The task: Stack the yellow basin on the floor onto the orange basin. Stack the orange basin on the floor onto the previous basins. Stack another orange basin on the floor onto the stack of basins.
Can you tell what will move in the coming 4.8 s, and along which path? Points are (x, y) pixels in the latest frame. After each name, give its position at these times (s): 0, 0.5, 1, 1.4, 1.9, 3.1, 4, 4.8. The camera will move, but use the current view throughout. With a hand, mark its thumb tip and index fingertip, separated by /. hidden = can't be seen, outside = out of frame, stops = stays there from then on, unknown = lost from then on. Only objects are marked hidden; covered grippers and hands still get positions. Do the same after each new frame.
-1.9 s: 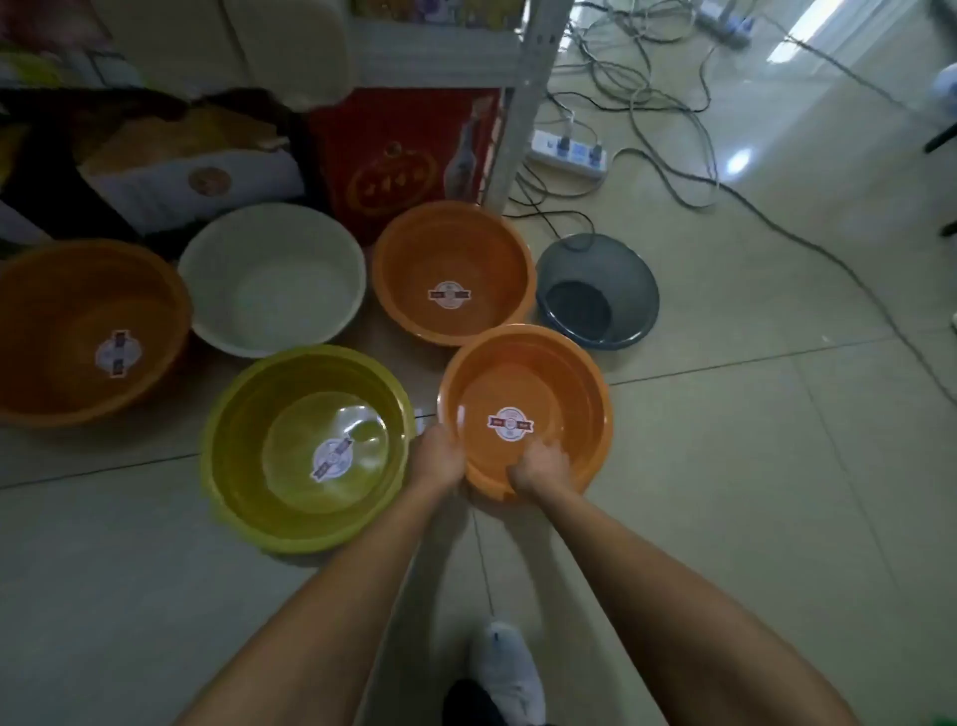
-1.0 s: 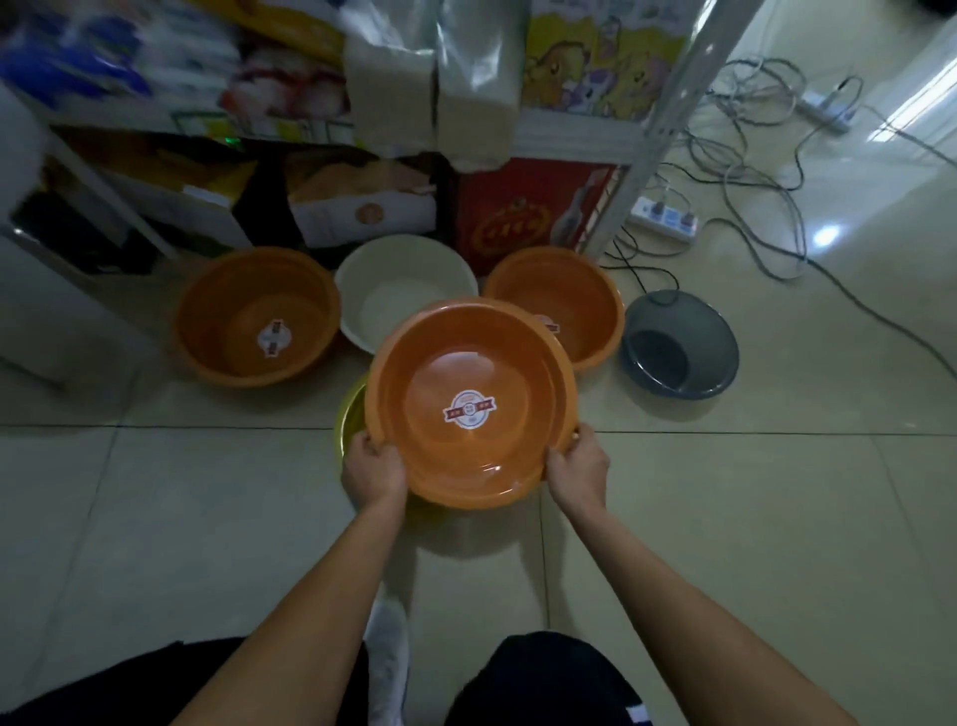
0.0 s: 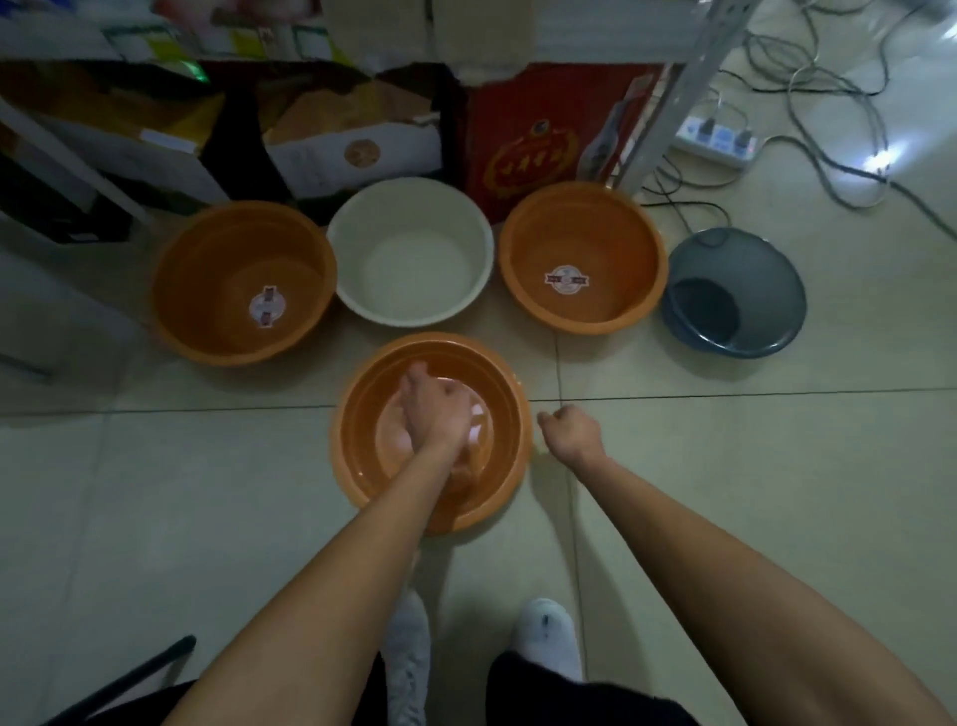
orange plastic basin: (583, 257) (585, 250) (578, 255) (426, 399) (426, 435) (417, 438) hidden hidden
orange plastic basin: (242, 283) (242, 283) (242, 283) (242, 283) (242, 283) (226, 296) (434, 426) (438, 417)
left hand: (451, 387)/(423, 366) (544, 300)/(543, 293) (495, 289)/(495, 290) (346, 453)/(342, 464) (393, 478)/(338, 449) (185, 317)/(187, 313) (370, 465)/(354, 465) (359, 454)/(356, 458)
right hand: (540, 414)/(546, 440) (596, 312)/(601, 318) (615, 312)/(614, 301) (527, 455)/(513, 436) (502, 472)/(528, 401) (362, 359)/(359, 382) (516, 446)/(536, 424) (511, 431)/(522, 434)

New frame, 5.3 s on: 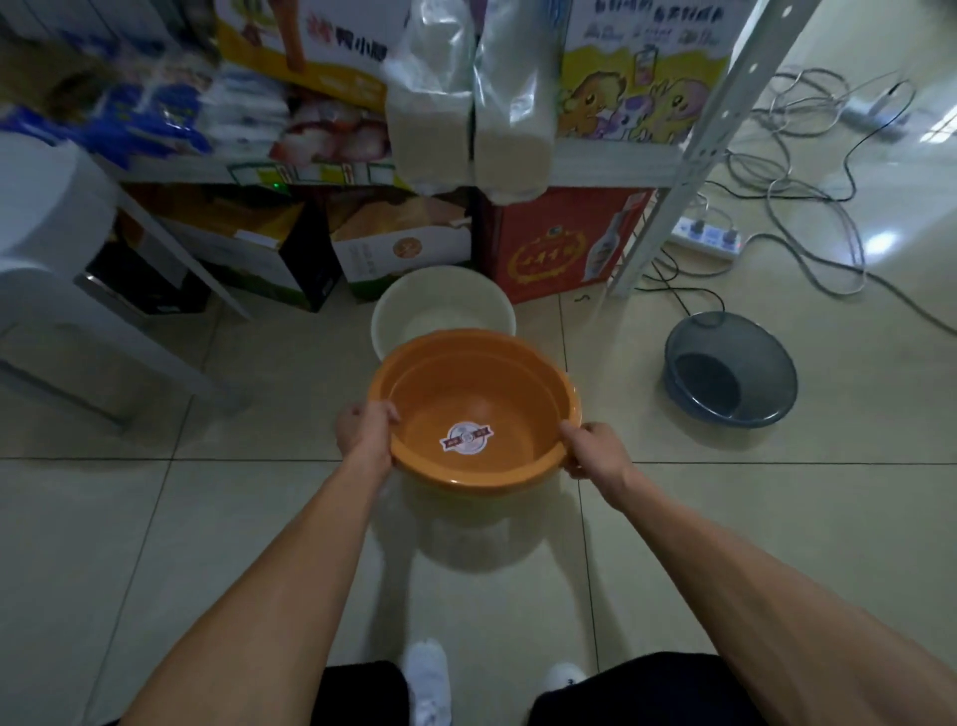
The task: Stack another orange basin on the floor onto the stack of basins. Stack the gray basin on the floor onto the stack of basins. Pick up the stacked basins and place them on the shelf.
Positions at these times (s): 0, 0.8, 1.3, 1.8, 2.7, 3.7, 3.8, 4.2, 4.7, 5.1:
orange plastic basin: (474, 409) (457, 340) (492, 431) (524, 446) (512, 446) (525, 446) (523, 446) (524, 448) (530, 356) outside
white plastic basin: (443, 310) hidden hidden hidden hidden hidden hidden hidden hidden outside
gray translucent basin: (730, 370) (730, 370) (730, 370) (730, 370) (693, 359) (521, 443) (520, 443) (525, 447) (531, 360) outside
left hand: (400, 421)/(399, 412) (421, 366)/(398, 347) (452, 483)/(437, 487) (500, 504)/(494, 486) (489, 515)/(487, 498) (470, 455)/(434, 423) (468, 462)/(433, 425) (472, 464)/(437, 437) (454, 375)/(413, 379) outside
right hand: (558, 429)/(556, 450) (512, 358)/(517, 353) (551, 447)/(558, 448) (661, 435)/(644, 457) (698, 412)/(702, 413) (565, 449)/(598, 407) (553, 446)/(602, 405) (578, 472)/(603, 451) (616, 392)/(624, 398) unknown

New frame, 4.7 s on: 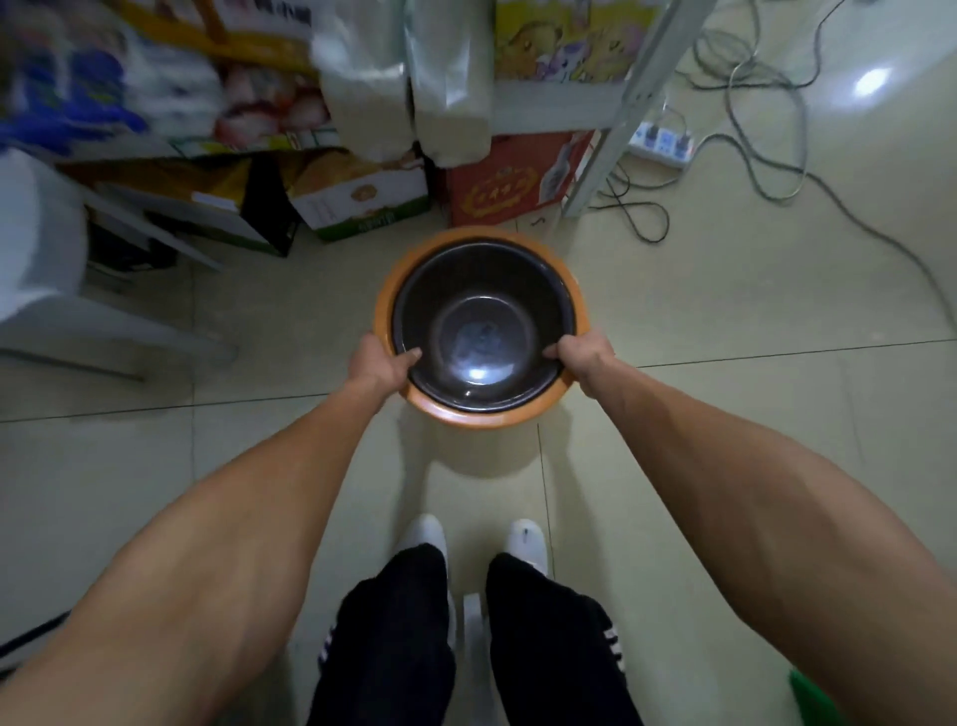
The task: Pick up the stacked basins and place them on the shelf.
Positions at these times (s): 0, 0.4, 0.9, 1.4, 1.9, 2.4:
orange plastic basin: (480, 328) outside hidden hidden hidden outside
gray translucent basin: (483, 325) outside hidden hidden hidden outside
left hand: (421, 353)/(389, 351) outside unknown
right hand: (545, 356)/(554, 355) outside unknown

